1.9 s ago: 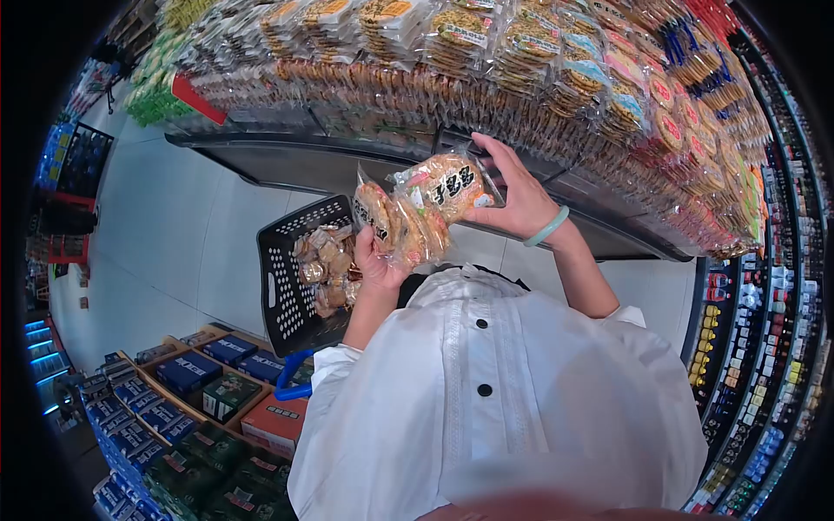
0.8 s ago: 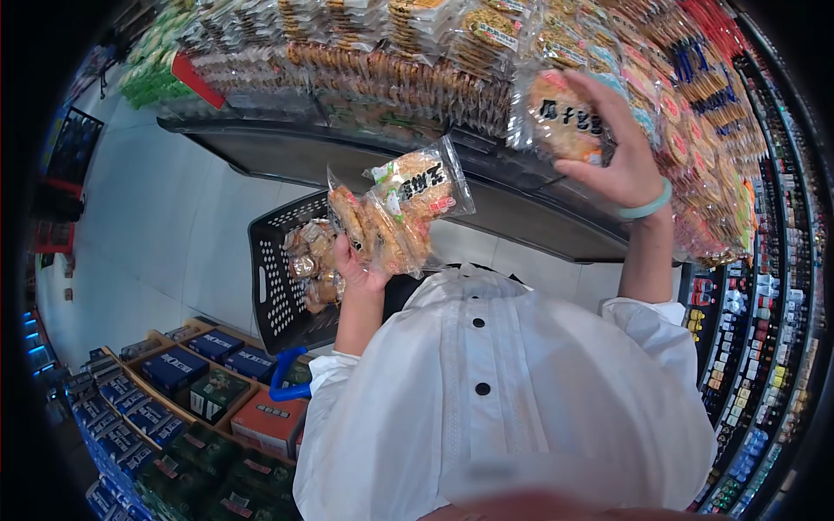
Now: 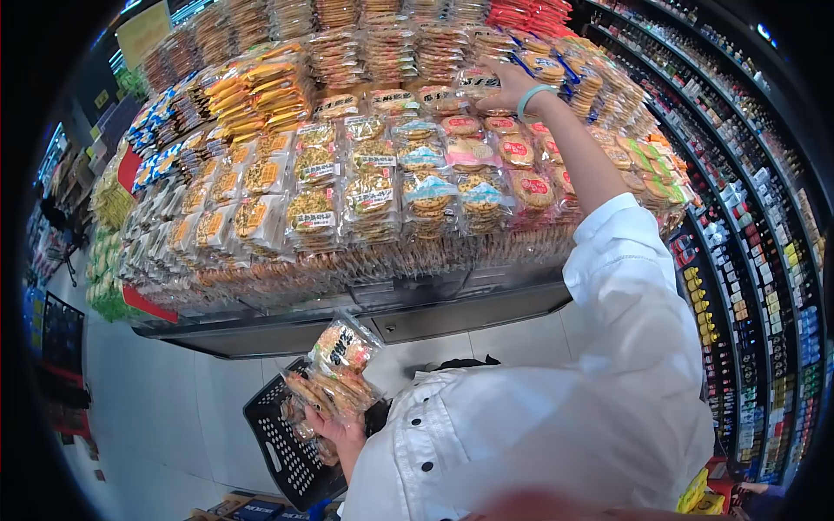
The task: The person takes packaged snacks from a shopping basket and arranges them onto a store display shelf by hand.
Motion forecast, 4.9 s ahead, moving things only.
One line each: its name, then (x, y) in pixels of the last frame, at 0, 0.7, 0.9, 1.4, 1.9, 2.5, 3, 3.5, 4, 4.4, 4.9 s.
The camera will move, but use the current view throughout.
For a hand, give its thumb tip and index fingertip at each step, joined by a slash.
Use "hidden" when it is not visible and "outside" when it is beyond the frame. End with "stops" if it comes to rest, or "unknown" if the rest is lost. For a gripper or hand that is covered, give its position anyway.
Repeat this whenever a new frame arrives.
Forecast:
sesame cracker packet: (343, 348) (347, 333) (349, 333) (350, 331) (359, 337) (331, 308) (321, 337) (329, 344) (332, 336) (354, 351) (357, 148)
sunflower seed cracker packet: (306, 391) (313, 378) (314, 374) (315, 375) (312, 384) (294, 411) (314, 403) (310, 417) (304, 399) (312, 396) (280, 408)
left hand: (303, 410)/(313, 377) (309, 395)/(316, 365) (309, 391)/(317, 362) (310, 390)/(316, 361) (304, 408)/(314, 370) (292, 432)/(305, 379) (312, 424)/(318, 376) (308, 434)/(310, 375) (304, 419)/(308, 365) (309, 420)/(316, 358) (276, 426)/(295, 372)
right hand: (480, 107)/(483, 61) (497, 112)/(484, 77) (499, 107)/(484, 77) (490, 113)/(483, 87) (362, 311)/(327, 284) (345, 300)/(338, 277) (341, 349)/(335, 312) (329, 327)/(325, 314) (353, 345)/(345, 307) (388, 361)/(325, 341) (363, 184)/(339, 118)

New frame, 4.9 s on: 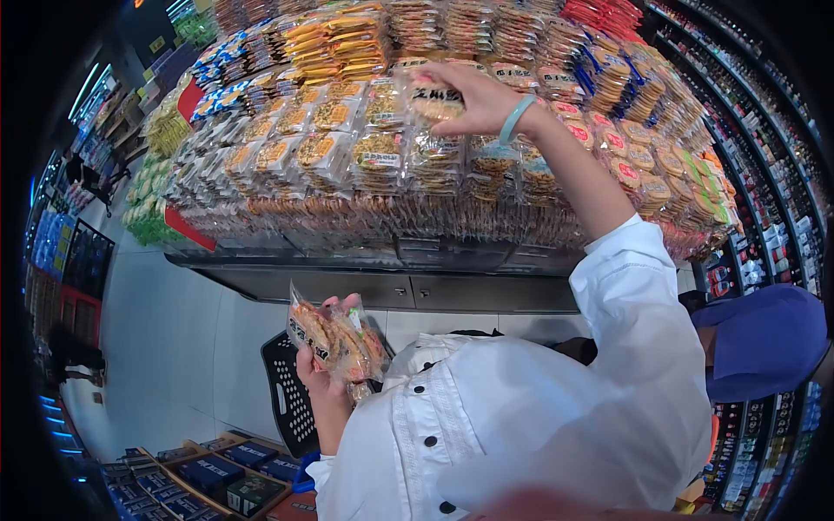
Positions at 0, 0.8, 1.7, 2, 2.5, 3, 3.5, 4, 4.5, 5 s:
sesame cracker packet: (435, 98) (462, 67) stops
sunflower seed cracker packet: (310, 330) (351, 292) (358, 269) (349, 250) (351, 258) (370, 268) (376, 145) (402, 116) (523, 49) (518, 66)
left hand: (301, 347)/(333, 298) (343, 305)/(350, 278) (351, 284)/(357, 262) (349, 256)/(355, 239) (355, 264)/(354, 244) (344, 276)/(357, 260) (368, 272)/(367, 252) (366, 267)/(368, 252) (374, 262)/(377, 247) (375, 262)/(378, 248)
right hand: (436, 130)/(422, 69) (468, 84)/(453, 51) (460, 70)/(455, 46) (389, 174)/(353, 143) (369, 270)/(323, 236) (369, 267)/(353, 239) (383, 123)/(385, 114) (417, 100)/(420, 94) (535, 40)/(542, 44) (527, 55)/(534, 59)

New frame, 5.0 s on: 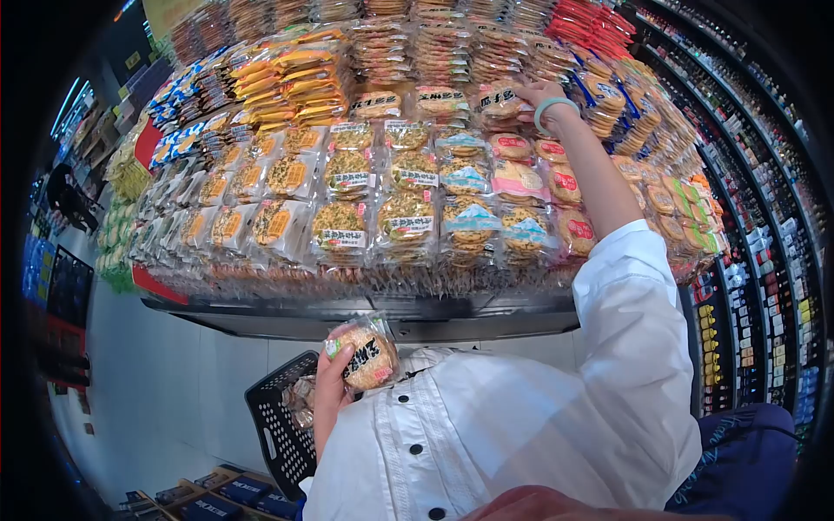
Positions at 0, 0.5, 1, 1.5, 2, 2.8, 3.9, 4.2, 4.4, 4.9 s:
sesame cracker packet: (364, 357) (363, 354) (364, 352) (362, 352) (359, 351) (361, 348) (336, 331) (323, 330) (313, 344) (298, 337)
left hand: (348, 347)/(350, 327) (347, 345)/(348, 326) (350, 344)/(351, 325) (348, 344)/(349, 326) (347, 342)/(349, 324) (346, 340)/(348, 322) (318, 335)/(322, 314) (304, 332)/(303, 309) (296, 335)/(294, 314) (283, 344)/(280, 320)
right hand: (510, 87)/(518, 91) (504, 109)/(515, 80) (517, 124)/(496, 82) (504, 126)/(483, 82) (504, 125)/(488, 79) (421, 118)/(400, 90) (379, 175)/(346, 145) (342, 321)/(283, 297) (340, 348)/(272, 321) (310, 348)/(267, 297)

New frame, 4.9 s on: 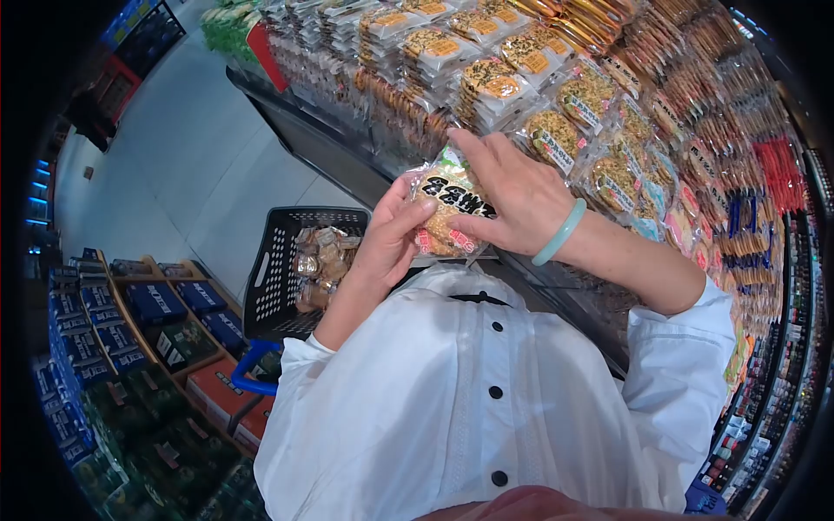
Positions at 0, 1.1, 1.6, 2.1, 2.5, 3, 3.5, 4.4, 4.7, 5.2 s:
sesame cracker packet: (456, 202) (461, 208) (467, 223) (516, 278) (658, 194) (710, 185) (707, 175) (705, 116) (689, 112) (671, 109)
sesame cracker packet: hidden (413, 210) (411, 217) (433, 222) (449, 227) (453, 228) (451, 231) (427, 225) (434, 228) (435, 231)
left hand: (433, 198)/(436, 170) (424, 205)/(428, 177) (426, 202)/(436, 167) (465, 230)/(475, 177) (442, 188)/(463, 180) (444, 194)/(460, 186) (439, 197)/(454, 189) (413, 197)/(423, 189) (421, 201)/(431, 194) (421, 205)/(430, 199)
right hand: (466, 223)/(462, 140) (478, 192)/(506, 178) (509, 240)/(453, 181) (515, 292)/(472, 228) (634, 239)/(659, 141) (699, 204)/(732, 169) (697, 193)/(723, 160) (696, 128)/(716, 103) (679, 127)/(702, 100) (662, 125)/(685, 97)

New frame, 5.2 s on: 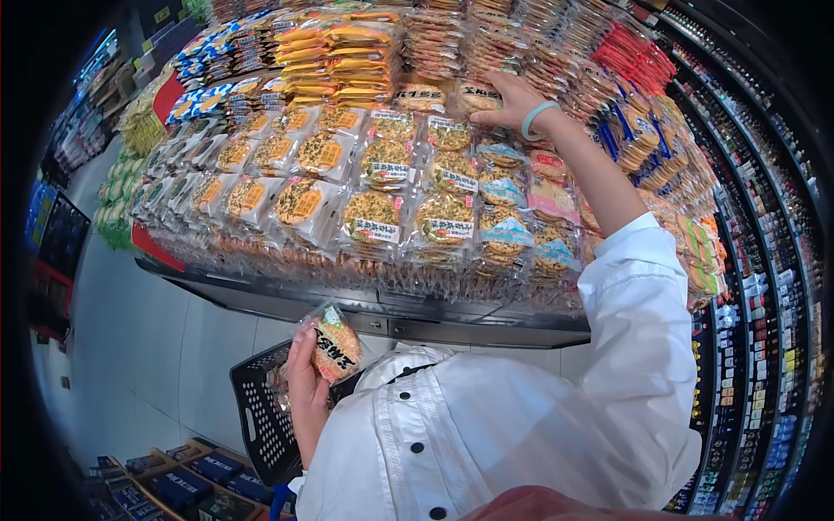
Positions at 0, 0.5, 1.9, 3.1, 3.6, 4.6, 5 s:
sesame cracker packet: (481, 95) (481, 98) (481, 117) hidden hidden hidden hidden
sesame cracker packet: (334, 345) (331, 332) (345, 352) (486, 86) (482, 92) hidden hidden
left hand: (310, 331)/(317, 321) (298, 328)/(312, 312) (329, 330)/(316, 265) (292, 333)/(299, 315) (314, 331)/(320, 320) (342, 351)/(349, 348) (340, 393)/(342, 389)
right hand: (476, 118)/(487, 73) (478, 112)/(483, 83) (385, 343)/(308, 327) (486, 109)/(498, 65) (482, 111)/(492, 71) (433, 384)/(409, 339) (393, 401)/(375, 390)

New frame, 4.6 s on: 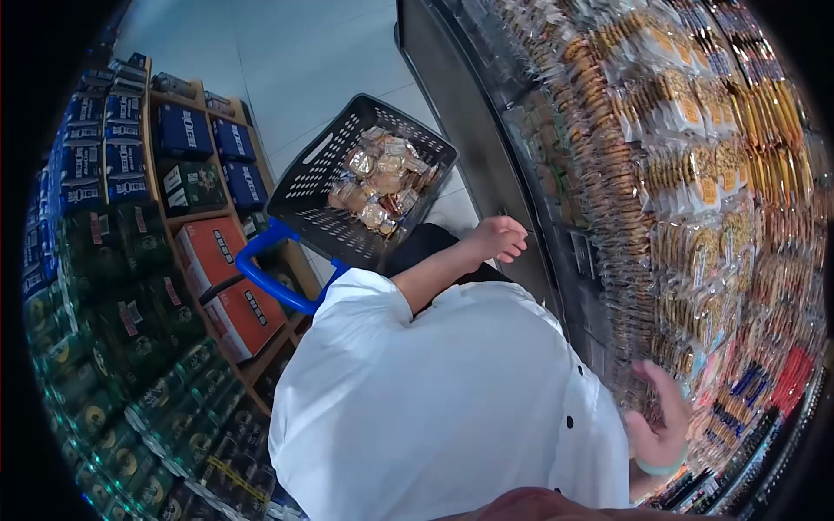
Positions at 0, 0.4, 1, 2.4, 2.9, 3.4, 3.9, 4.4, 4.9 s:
bunch of peanut cracker packets: hidden hidden hidden hidden (340, 202) (359, 185) (346, 240) (453, 286) (567, 340)
left hand: (523, 236)/(524, 236) (465, 248)/(467, 245) (281, 283)/(262, 276) (283, 296)/(279, 294) (283, 300)/(280, 298) (281, 267)/(266, 253) (363, 265)/(330, 213) (391, 262)/(467, 214) (534, 353)/(554, 271)
right hand: (630, 414)/(650, 368) (513, 325)/(512, 299) (441, 286)/(438, 276) (344, 205)/(331, 200) (346, 208)/(334, 199) (366, 198)/(367, 169) (366, 266)/(363, 227) (455, 363)/(465, 342) (535, 380)/(614, 346)

